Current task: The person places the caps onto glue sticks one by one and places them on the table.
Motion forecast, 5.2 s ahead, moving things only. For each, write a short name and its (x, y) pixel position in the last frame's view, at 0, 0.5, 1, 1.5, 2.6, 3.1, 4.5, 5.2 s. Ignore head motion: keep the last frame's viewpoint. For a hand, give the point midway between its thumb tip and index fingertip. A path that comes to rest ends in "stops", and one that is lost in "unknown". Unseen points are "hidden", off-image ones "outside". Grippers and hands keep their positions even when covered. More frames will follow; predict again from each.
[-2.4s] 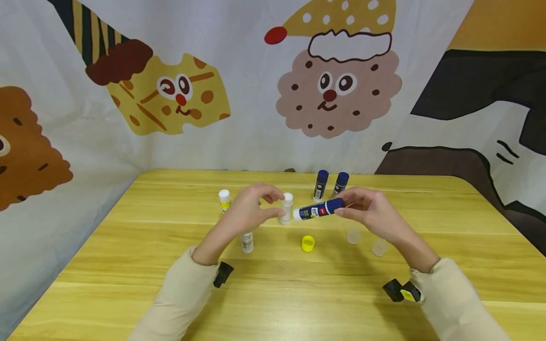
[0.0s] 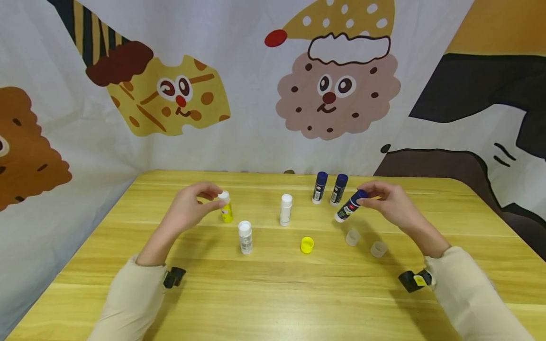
dark blue glue stick: (351, 207) (355, 205) (354, 203) (354, 201) (354, 194) stops
right hand: (360, 196) (361, 193) (361, 190) (362, 188) (360, 182) (359, 180) (364, 178) (366, 177)

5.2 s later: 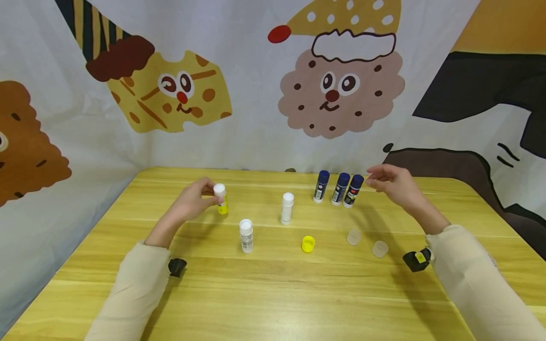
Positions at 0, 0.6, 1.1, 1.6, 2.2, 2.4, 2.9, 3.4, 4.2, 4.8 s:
yellow glue stick: (221, 199) (217, 198) (214, 199) (215, 201) (217, 201) (218, 201) (223, 201) (226, 202) (231, 202) (237, 204)
left hand: (221, 195) (220, 194) (220, 195) (222, 199) (225, 200) (226, 200) (231, 201) (234, 203) (239, 204) (244, 206)
right hand: (368, 177) (362, 186) (355, 192) (340, 204) (326, 223) (322, 227) (316, 238) (312, 244) stops

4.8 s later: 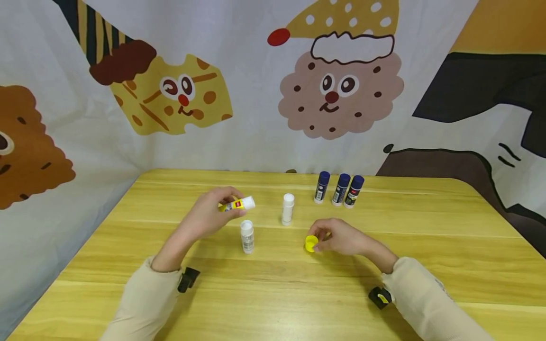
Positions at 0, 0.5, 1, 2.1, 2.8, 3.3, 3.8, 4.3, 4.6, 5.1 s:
yellow glue stick: (237, 205) (246, 206) (254, 208) (283, 217) (289, 222) (290, 223) stops
yellow cap: (311, 243) (315, 233) (312, 224) (308, 222) (311, 224) (311, 224) (312, 226) (310, 227) stops
left hand: (244, 206) (254, 208) (263, 210) (292, 221) (296, 228) (298, 230) (298, 231) stops
right hand: (313, 246) (316, 236) (312, 228) (306, 226) (306, 227) (308, 228) stops

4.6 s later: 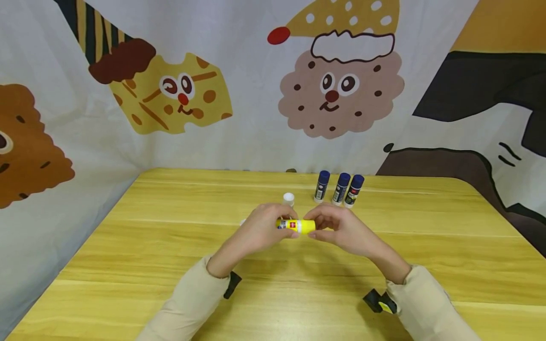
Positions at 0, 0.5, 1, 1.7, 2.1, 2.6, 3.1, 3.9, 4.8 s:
yellow glue stick: (292, 224) (293, 226) (292, 225) (292, 225) (292, 224) (293, 224) (297, 222) (314, 222) (338, 215)
yellow cap: (309, 226) (307, 227) (306, 227) (306, 226) (305, 224) (306, 224) (313, 221) (332, 217) (352, 208)
left hand: (300, 231) (301, 232) (301, 232) (300, 231) (300, 229) (301, 230) (299, 227) (276, 210) (254, 204)
right hand: (309, 231) (308, 231) (306, 232) (305, 231) (306, 229) (307, 229) (315, 225) (332, 221) (350, 212)

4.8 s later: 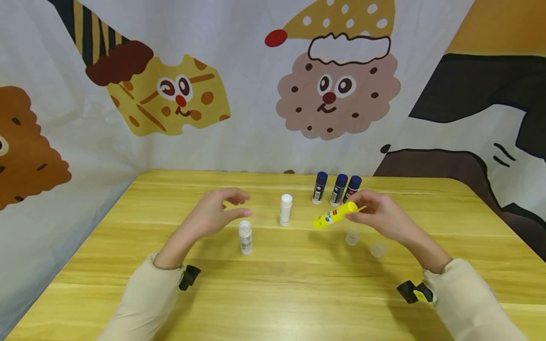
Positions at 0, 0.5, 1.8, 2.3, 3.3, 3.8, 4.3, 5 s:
yellow glue stick: (335, 216) (347, 212) (365, 201) (367, 197) (366, 195) stops
yellow cap: (350, 208) (360, 203) (374, 191) (375, 187) (372, 184) stops
left hand: (252, 205) (241, 203) (231, 213) (234, 220) (244, 231) stops
right hand: (348, 213) (357, 206) (373, 192) (374, 187) stops

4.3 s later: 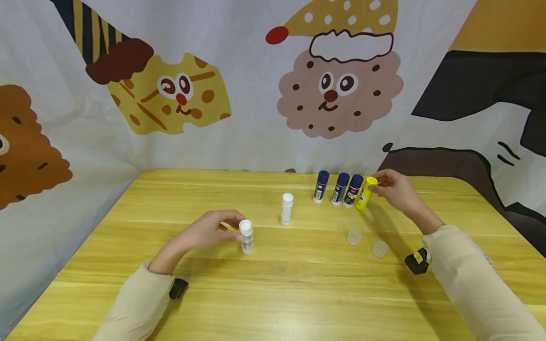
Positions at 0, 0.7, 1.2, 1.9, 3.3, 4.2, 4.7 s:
white glue stick: (246, 237) (246, 237) (246, 237) (245, 236) (241, 225) stops
left hand: (247, 234) (247, 234) (247, 233) (247, 233) (242, 222) stops
right hand: (373, 182) (376, 183) (382, 185) (380, 202) (381, 239) (382, 248) (382, 249)

